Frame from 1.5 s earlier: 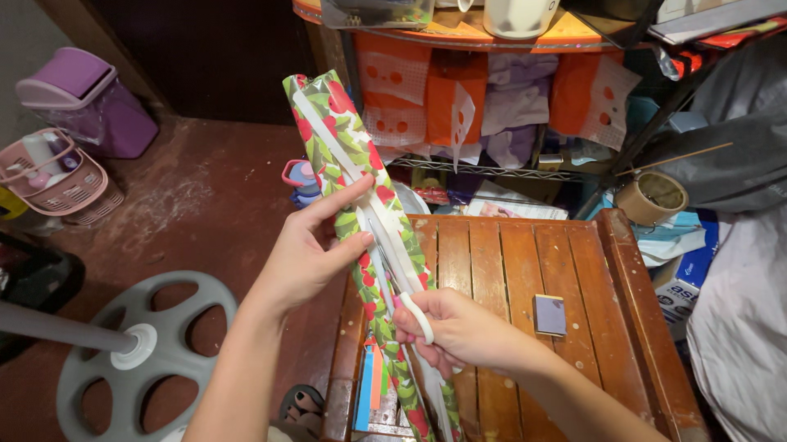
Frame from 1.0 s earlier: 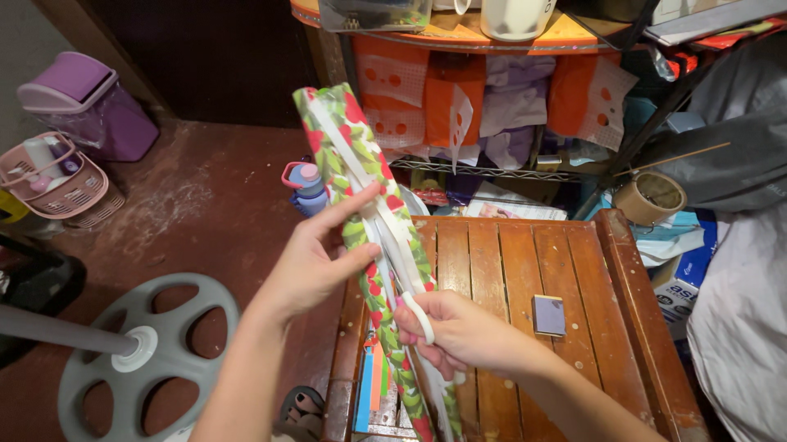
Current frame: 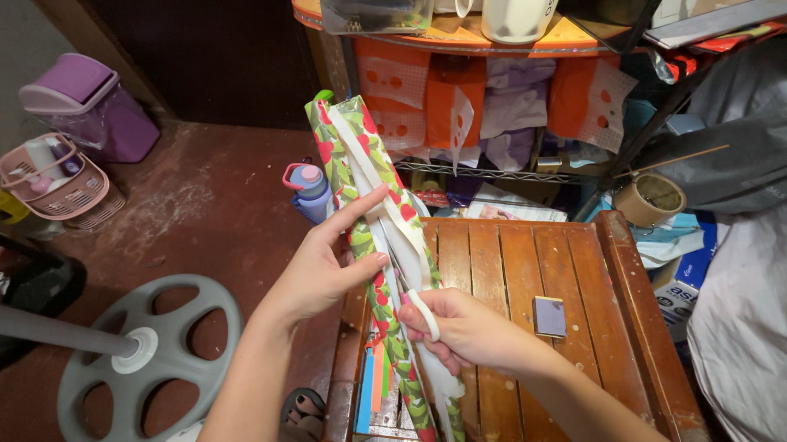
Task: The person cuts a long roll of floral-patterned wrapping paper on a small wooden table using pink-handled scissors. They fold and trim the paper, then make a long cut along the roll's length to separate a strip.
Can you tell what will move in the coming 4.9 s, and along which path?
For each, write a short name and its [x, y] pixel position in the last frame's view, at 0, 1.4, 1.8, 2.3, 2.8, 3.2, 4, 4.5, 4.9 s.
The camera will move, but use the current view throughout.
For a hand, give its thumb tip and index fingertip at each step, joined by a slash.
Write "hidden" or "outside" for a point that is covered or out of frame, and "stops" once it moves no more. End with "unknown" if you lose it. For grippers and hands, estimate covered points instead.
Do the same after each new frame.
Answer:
pink-handled scissors: [408, 291] [409, 286] [406, 280] [405, 281] [399, 269] [401, 271] [399, 267] [398, 264] [397, 257]
left hand: [386, 261]/[388, 190] [382, 250]/[387, 188] [387, 254]/[393, 189] [379, 254]/[375, 184] [384, 241]/[381, 174] [383, 244]/[369, 159] [370, 209]/[374, 161] [370, 214]/[372, 158] [371, 216]/[374, 155]
right hand: [402, 308]/[414, 337] [405, 306]/[419, 333] [403, 300]/[417, 322] [405, 304]/[420, 330] [397, 293]/[411, 319] [399, 292]/[417, 322] [398, 286]/[408, 313] [391, 284]/[412, 315] [392, 276]/[409, 305]

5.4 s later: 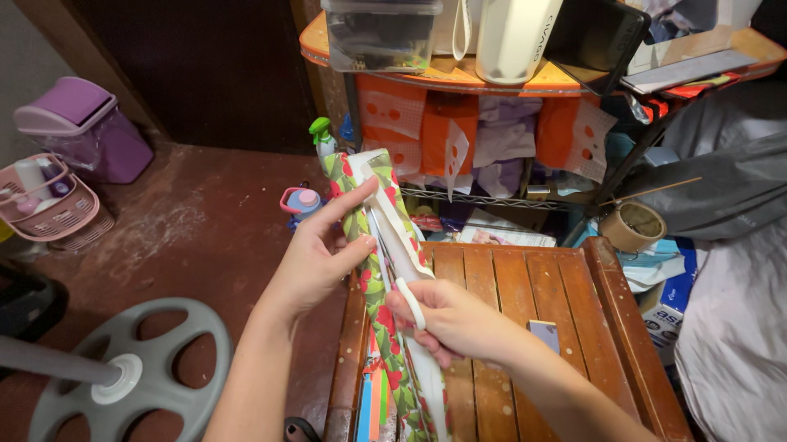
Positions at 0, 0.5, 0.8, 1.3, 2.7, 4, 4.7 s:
pink-handled scissors: [395, 279] [394, 278] [392, 277] [391, 269] [392, 248] [389, 228] [387, 222]
left hand: [374, 242]/[376, 184] [374, 245]/[372, 180] [368, 221]/[371, 176] [369, 225]/[355, 155] [374, 221]/[376, 187] [378, 222]/[383, 195] [377, 222]/[382, 194]
right hand: [392, 298]/[398, 326] [390, 295]/[400, 324] [389, 294]/[399, 324] [390, 286]/[398, 320] [386, 270]/[399, 302] [382, 248]/[397, 285] [381, 242]/[398, 277]

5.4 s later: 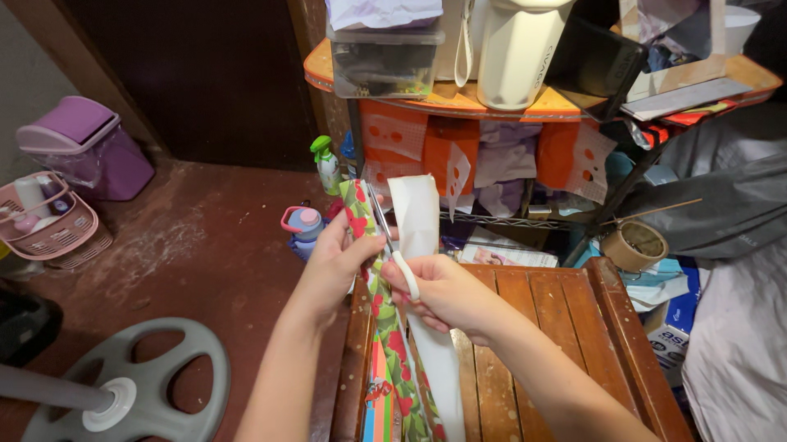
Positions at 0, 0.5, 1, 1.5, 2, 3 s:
floral wrapping paper roll: [386, 322] [380, 339] [359, 351] [334, 357] [311, 351] [433, 363]
floral wrapping paper strip: [429, 322] [429, 322] [429, 322] [429, 398] [427, 284] [487, 361]
pink-handled scissors: [392, 249] [459, 297] [476, 380] [480, 397] stops
left hand: [380, 238]/[380, 205] [364, 231]/[357, 227] [322, 214]/[316, 212] [260, 205]/[256, 202] [215, 204]/[211, 205] [241, 229]/[242, 234]
right hand: [385, 267]/[400, 302] [445, 308]/[453, 330] [479, 389]/[498, 383] outside [472, 318]/[481, 306] outside/[556, 412]

